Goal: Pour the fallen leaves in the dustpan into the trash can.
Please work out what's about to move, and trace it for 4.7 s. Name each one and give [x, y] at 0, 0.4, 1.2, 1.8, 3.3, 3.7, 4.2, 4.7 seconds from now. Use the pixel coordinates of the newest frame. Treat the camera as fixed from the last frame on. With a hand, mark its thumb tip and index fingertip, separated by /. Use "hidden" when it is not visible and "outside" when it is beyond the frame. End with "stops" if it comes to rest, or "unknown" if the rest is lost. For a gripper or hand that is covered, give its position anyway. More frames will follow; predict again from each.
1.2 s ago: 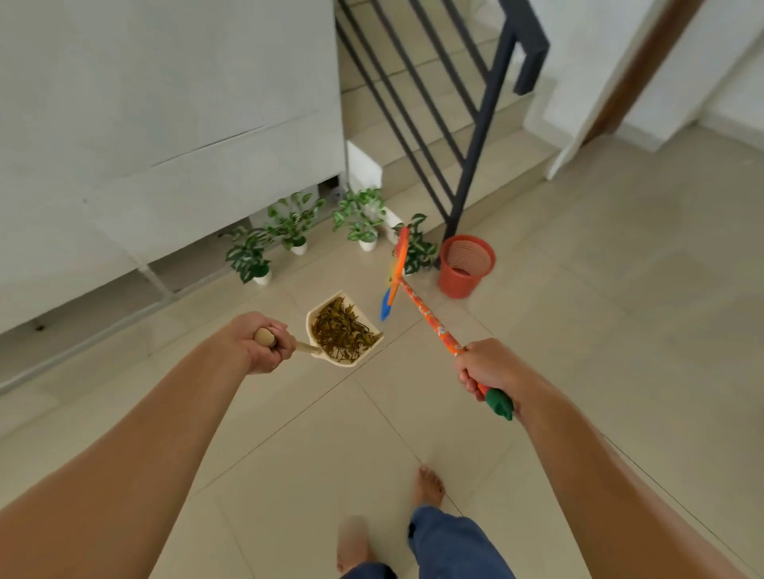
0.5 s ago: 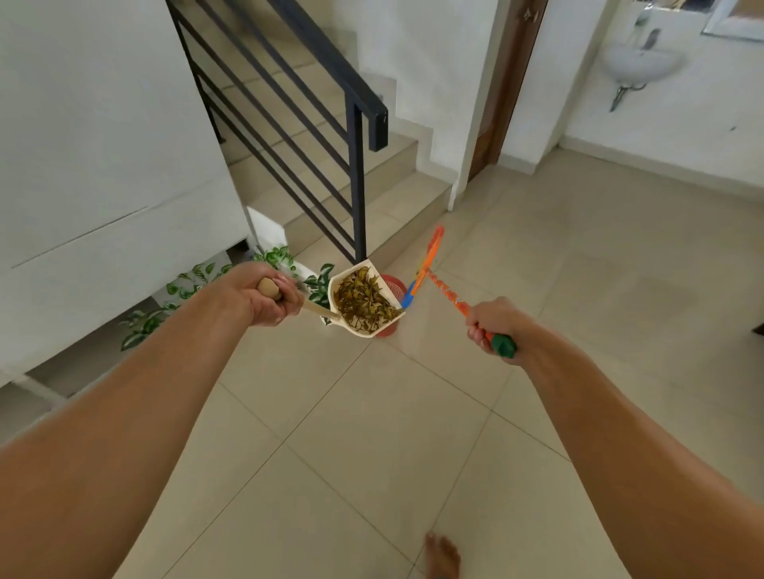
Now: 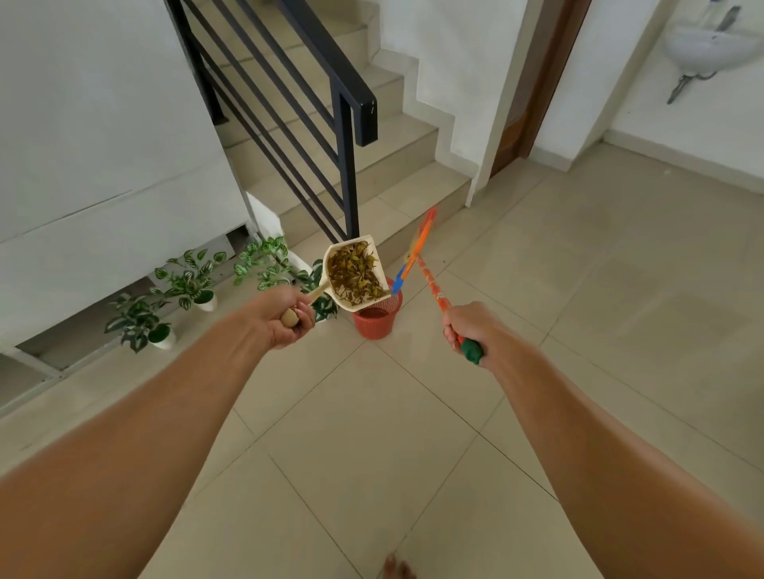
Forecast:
cream long-handled dustpan: [352, 275] [371, 269] [368, 270] [382, 270] [381, 257] [380, 258] [387, 255] [384, 261]
orange broom with multicolored bristles: [430, 279] [435, 278] [424, 282] [426, 293] [425, 295] [425, 296] [428, 297] [428, 305]
pile of dry leaves: [355, 273] [370, 271] [367, 279] [379, 280] [374, 310] stops
left hand: [312, 306]/[315, 307] [346, 326]/[348, 322] [365, 332]/[368, 327] [367, 336]/[355, 334] [341, 339]/[329, 319] [331, 345]/[322, 313] [324, 337]/[321, 312] [315, 351]/[316, 326]
right hand: [453, 328]/[442, 326] [452, 327]/[443, 326] [436, 334]/[429, 332] [435, 337]/[428, 336] [435, 331]/[425, 325] [437, 333]/[426, 324] [439, 333]/[428, 324] [439, 338]/[428, 328]

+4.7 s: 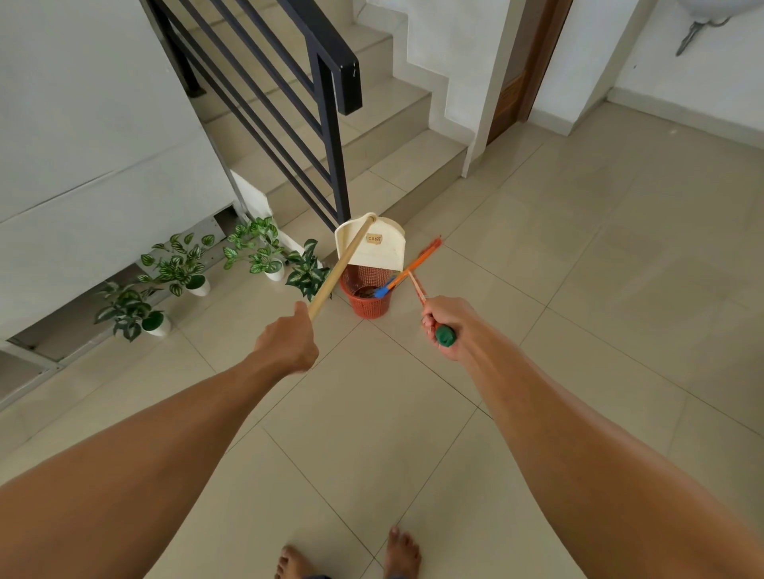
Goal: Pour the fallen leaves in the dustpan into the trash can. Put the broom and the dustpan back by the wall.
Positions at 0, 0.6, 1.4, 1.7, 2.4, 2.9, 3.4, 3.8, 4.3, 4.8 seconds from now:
cream long-handled dustpan: [370, 242] [354, 261] [45, 528] outside outside outside outside outside outside outside
orange broom with multicolored bristles: [418, 288] [407, 298] [129, 536] outside outside outside outside outside outside outside
left hand: [301, 340]/[302, 314] [278, 323]/[273, 314] outside outside outside outside outside outside outside outside
right hand: [430, 322]/[418, 312] [424, 337]/[410, 326] [159, 559]/[129, 563] [11, 578]/outside outside outside outside outside outside outside

